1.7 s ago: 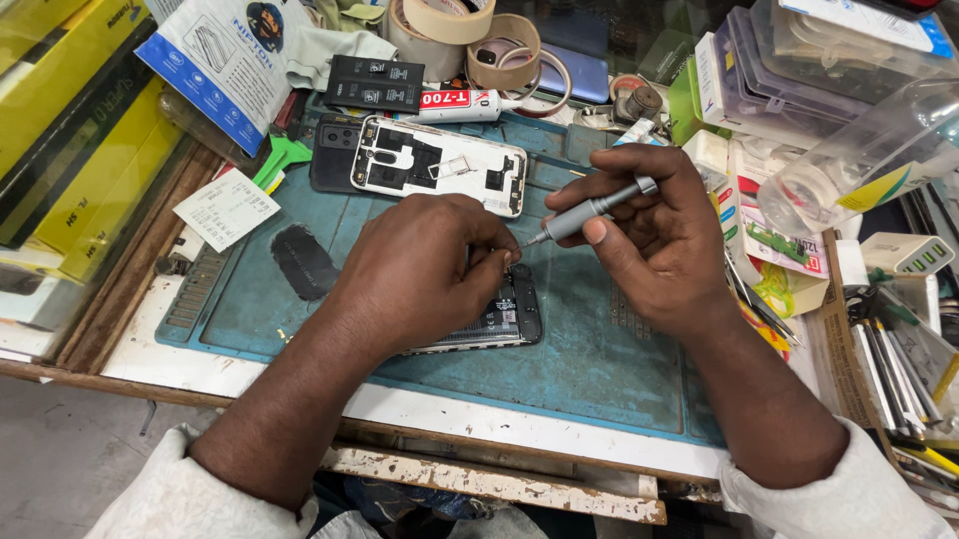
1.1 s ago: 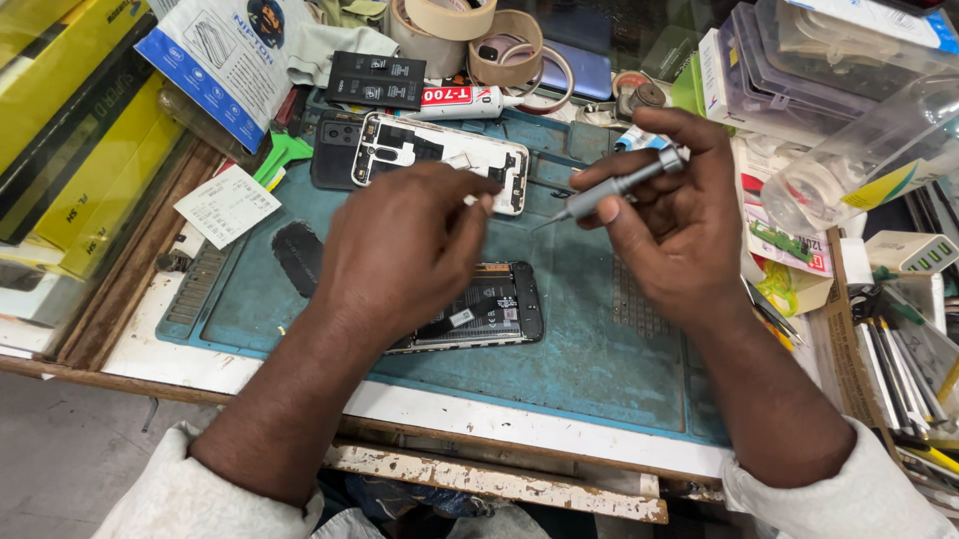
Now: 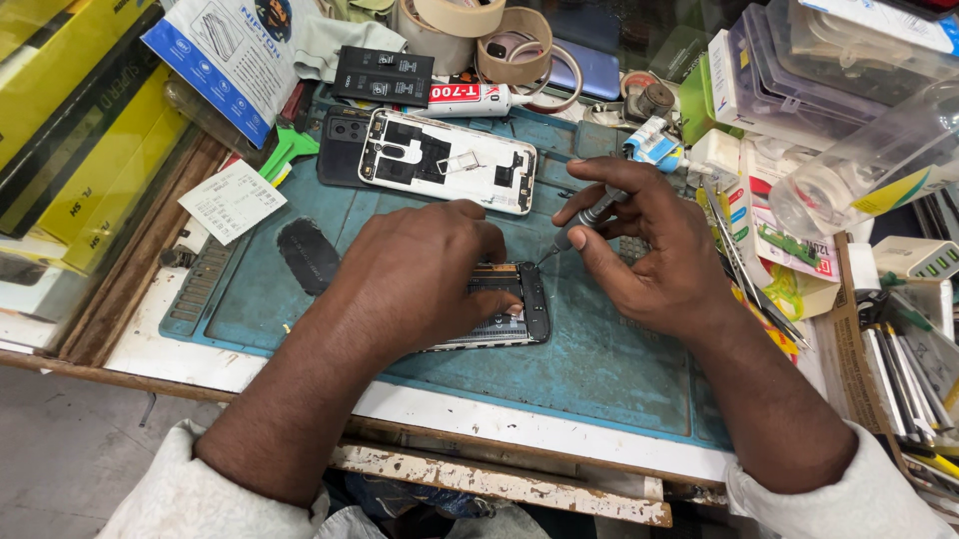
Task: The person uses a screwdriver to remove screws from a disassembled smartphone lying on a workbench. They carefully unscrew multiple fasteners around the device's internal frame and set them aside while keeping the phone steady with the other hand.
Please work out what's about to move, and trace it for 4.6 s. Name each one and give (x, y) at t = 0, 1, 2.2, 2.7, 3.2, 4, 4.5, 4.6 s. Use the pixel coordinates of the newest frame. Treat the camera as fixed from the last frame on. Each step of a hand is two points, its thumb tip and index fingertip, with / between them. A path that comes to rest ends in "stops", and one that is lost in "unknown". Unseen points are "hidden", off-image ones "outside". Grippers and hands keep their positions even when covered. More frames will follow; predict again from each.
grey precision screwdriver: (586, 219) (572, 220) (581, 228) (582, 225) (582, 227) (571, 226) (585, 178) (641, 105)
left hand: (504, 313)/(491, 261) (504, 314)/(491, 264) (418, 206)/(385, 170) (420, 246)/(388, 209) (420, 280)/(394, 242) (419, 286)/(403, 254) stops
right hand: (573, 234)/(576, 164) (557, 242)/(561, 163) (552, 260)/(559, 175) (566, 251)/(569, 176) (566, 252)/(567, 172) (552, 261)/(551, 177) (570, 208)/(574, 106) (600, 148)/(652, 29)

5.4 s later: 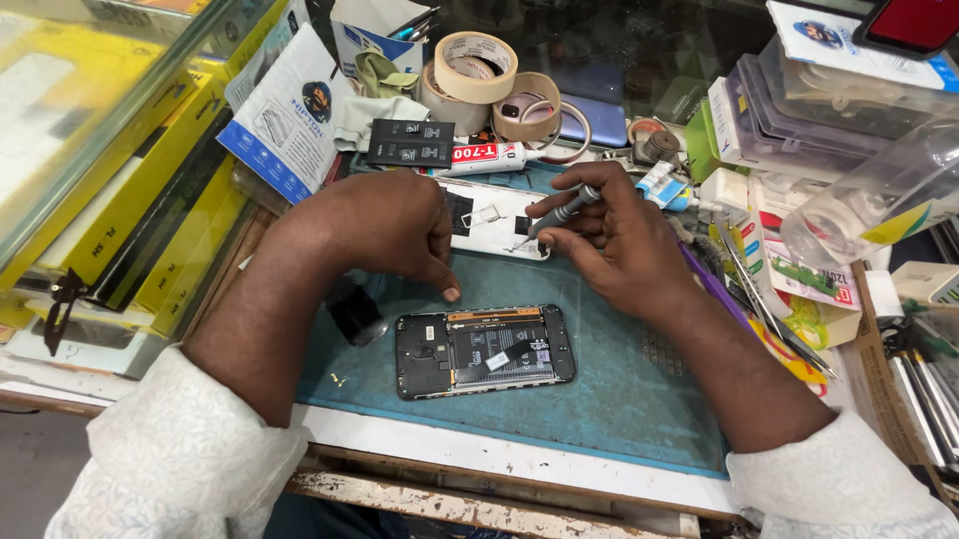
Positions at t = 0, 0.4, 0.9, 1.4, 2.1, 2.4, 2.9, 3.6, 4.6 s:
grey precision screwdriver: (557, 217) (571, 204) (594, 212) (580, 270) (564, 287) (564, 285) (565, 280) (570, 266) (576, 205)
left hand: (443, 301)/(424, 271) (441, 298)/(422, 270) (439, 295)/(421, 270) (438, 292)/(419, 266) (440, 295)/(420, 269) (437, 295)/(420, 268) (438, 295)/(418, 269) (439, 292)/(423, 268) (454, 272)/(454, 241)
right hand: (548, 236)/(562, 183) (563, 226)/(579, 167) (579, 230)/(598, 164) (576, 300)/(546, 231) (561, 318)/(525, 248) (557, 317)/(524, 245) (551, 310)/(526, 239) (559, 288)/(540, 213) (570, 213)/(595, 172)

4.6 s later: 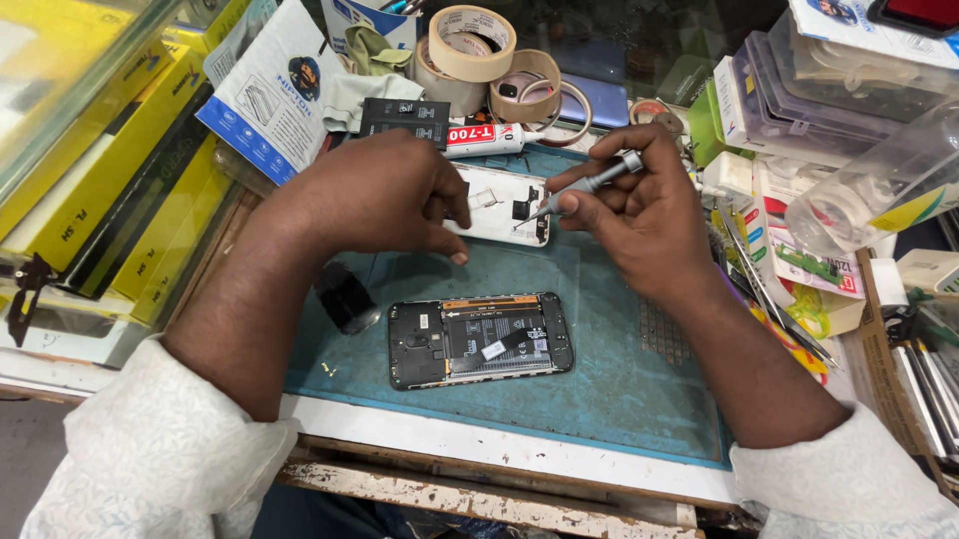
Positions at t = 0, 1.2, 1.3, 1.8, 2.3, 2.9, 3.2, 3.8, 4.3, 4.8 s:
grey precision screwdriver: (580, 189) (596, 189) (596, 189) (591, 195) (602, 188) (606, 188) (602, 212) (603, 195) (599, 196) (591, 202)
left hand: (451, 259)/(451, 226) (509, 238)/(509, 227) (507, 241)/(507, 230) (508, 244)/(505, 234) (502, 230)/(510, 228) (503, 242)/(511, 233) (501, 245)/(508, 235) (504, 245)/(516, 242) (509, 247)/(521, 246) (510, 259)/(514, 262)
right hand: (573, 197)/(600, 153) (589, 191)/(627, 145) (586, 194)/(624, 147) (583, 202)/(617, 151) (590, 196)/(631, 143) (594, 193)/(634, 133) (586, 222)/(607, 144) (593, 204)/(634, 126) (587, 203)/(622, 129) (579, 215)/(610, 138)

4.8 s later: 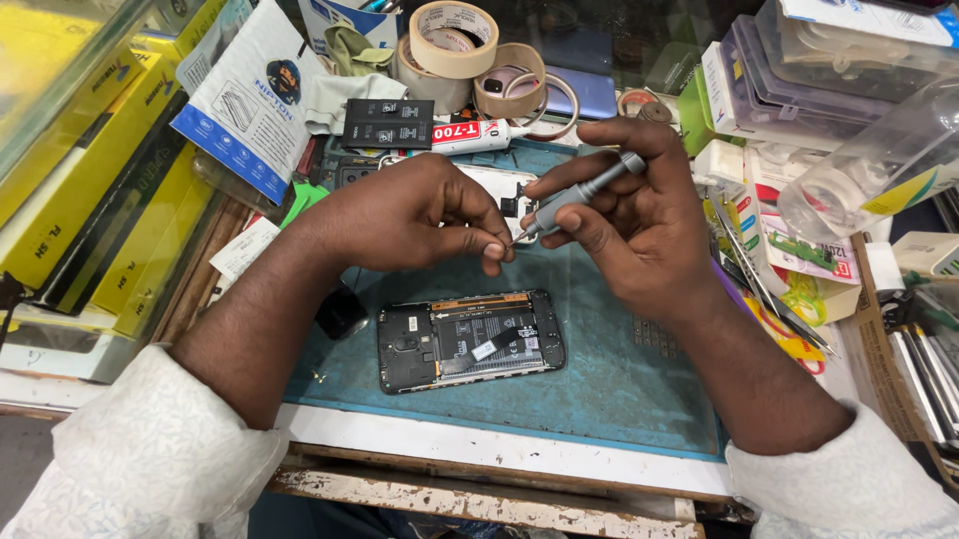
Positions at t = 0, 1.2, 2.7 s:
grey precision screwdriver: (574, 198) (564, 208) (621, 254)
left hand: (497, 258)/(501, 261) (487, 257)/(494, 260) (461, 302)/(445, 268)
right hand: (563, 211)/(590, 133) (552, 228)/(568, 139) (596, 279)/(595, 221)

